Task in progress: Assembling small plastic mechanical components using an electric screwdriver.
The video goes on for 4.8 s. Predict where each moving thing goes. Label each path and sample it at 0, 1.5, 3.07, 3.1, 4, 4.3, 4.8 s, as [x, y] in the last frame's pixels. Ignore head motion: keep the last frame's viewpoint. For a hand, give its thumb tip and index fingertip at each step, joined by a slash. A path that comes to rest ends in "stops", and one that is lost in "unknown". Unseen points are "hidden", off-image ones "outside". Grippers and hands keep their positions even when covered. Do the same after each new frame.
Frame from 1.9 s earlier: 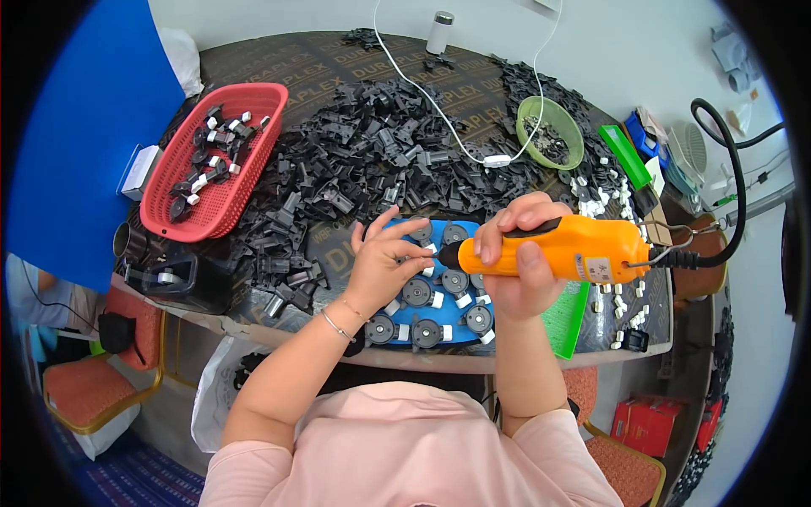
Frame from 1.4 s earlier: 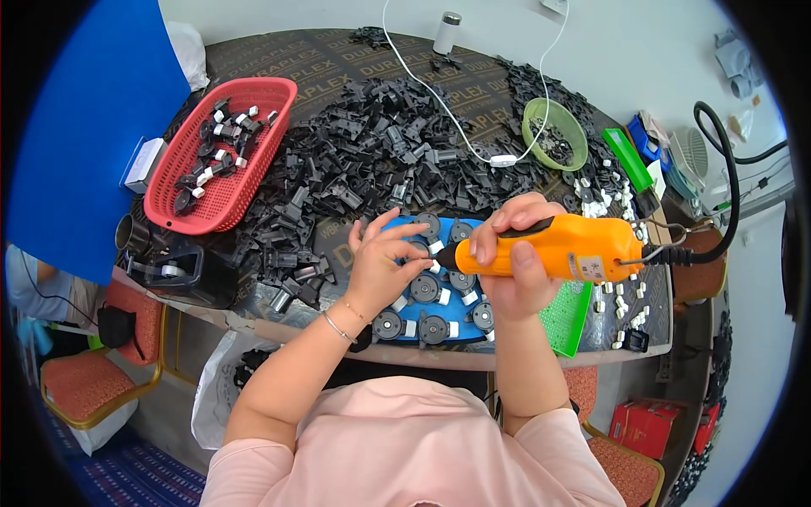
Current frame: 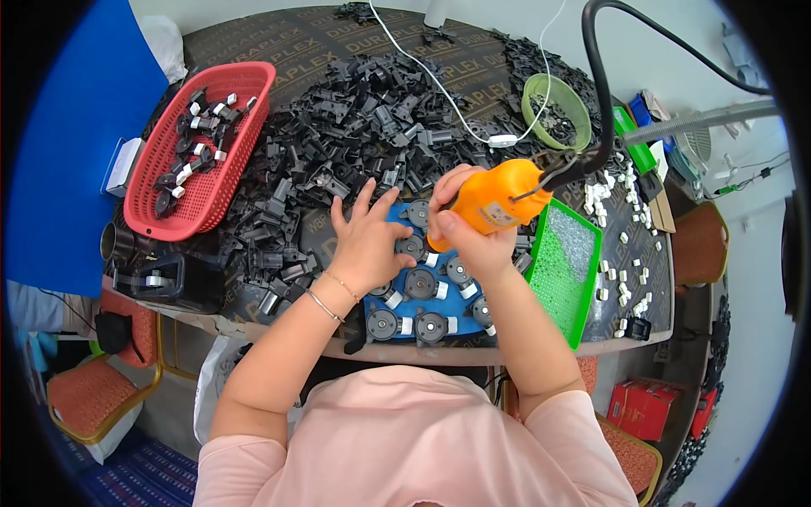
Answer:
orange electric screwdriver: [494, 200] [587, 263] [528, 265] [542, 267] [617, 284] [615, 277] [536, 186]
left hand: [408, 266]/[407, 238] [443, 274]/[442, 269] unknown
right hand: [442, 213]/[453, 193] [553, 262]/[553, 233] [464, 293]/[470, 259] [492, 294]/[493, 258] [588, 275]/[595, 264] [592, 273]/[599, 261] [480, 187]/[493, 167]

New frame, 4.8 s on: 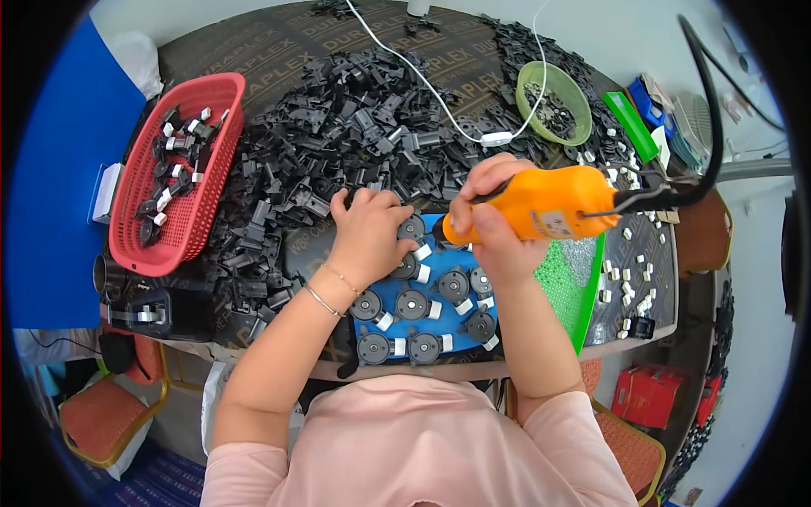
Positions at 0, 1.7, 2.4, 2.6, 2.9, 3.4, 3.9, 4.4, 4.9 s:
orange electric screwdriver: [535, 207] [554, 214] [510, 204] [493, 195] [557, 198] [633, 292] [632, 290] [631, 285] [497, 315]
left hand: [408, 248]/[409, 214] [419, 237]/[409, 235] [405, 245]/[413, 215] [406, 244]/[412, 216] [407, 246]/[414, 216] [397, 253]/[404, 222] [366, 289]/[367, 264] [346, 309]/[342, 280] [364, 320]/[368, 280]
right hand: [469, 211]/[485, 185] [491, 214]/[497, 179] [437, 209]/[451, 188] [427, 207]/[442, 186] [496, 206]/[506, 177] [607, 279]/[615, 268] [605, 276]/[613, 267] [612, 275]/[618, 266] [429, 333]/[439, 291]

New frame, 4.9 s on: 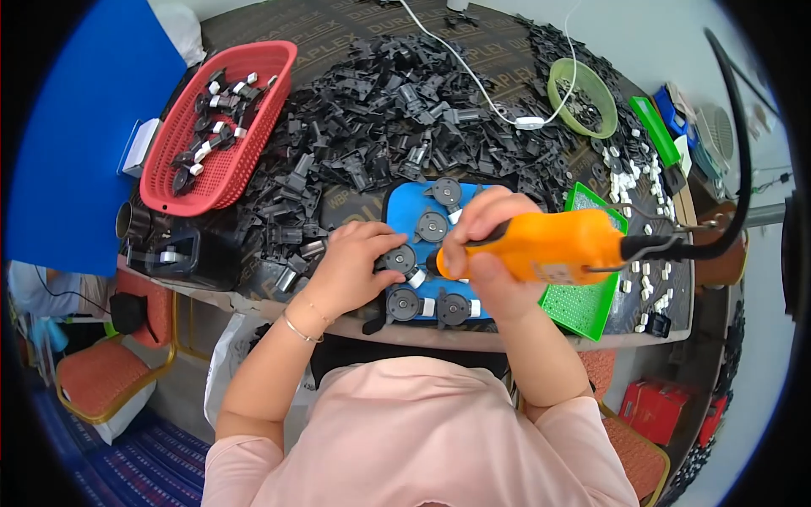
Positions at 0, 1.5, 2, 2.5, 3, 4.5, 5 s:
orange electric screwdriver: [539, 248] [654, 281] [649, 283] [626, 311] [567, 319] [648, 301] [579, 321]
left hand: [395, 281]/[403, 241] [397, 281]/[407, 244] [399, 286]/[406, 253] [441, 331]/[451, 295] [444, 326]/[452, 297] [403, 323]/[408, 285] [402, 327]/[408, 288]
right hand: [475, 261]/[484, 227] [631, 269]/[637, 259] [628, 271]/[633, 262] [604, 321]/[597, 288] [489, 331]/[505, 301] [624, 293]/[628, 282] [526, 341]/[525, 298]

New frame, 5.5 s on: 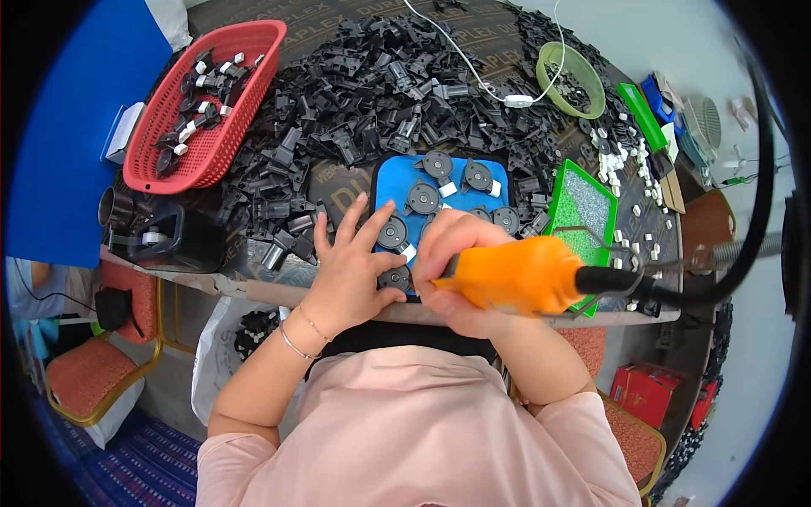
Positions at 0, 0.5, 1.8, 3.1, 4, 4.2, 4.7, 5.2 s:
orange electric screwdriver: [513, 275] [642, 234] [658, 278] [667, 291] [623, 276] [663, 279] [635, 265] [658, 281]
round gray plastic component with white tab: [501, 267] [501, 267] [501, 267] [499, 281] stops
left hand: [394, 297]/[399, 265] [392, 303]/[399, 267] [461, 287]/[464, 234] [490, 300]/[504, 268] [491, 298]/[502, 271] [487, 300]/[499, 272] unknown
right hand: [423, 294]/[433, 263] [644, 257]/[619, 217] [650, 266]/[654, 252] [649, 274]/[652, 263] [576, 280]/[586, 257] [625, 278]/[628, 257] [599, 256]/[607, 244] [626, 274]/[627, 255]

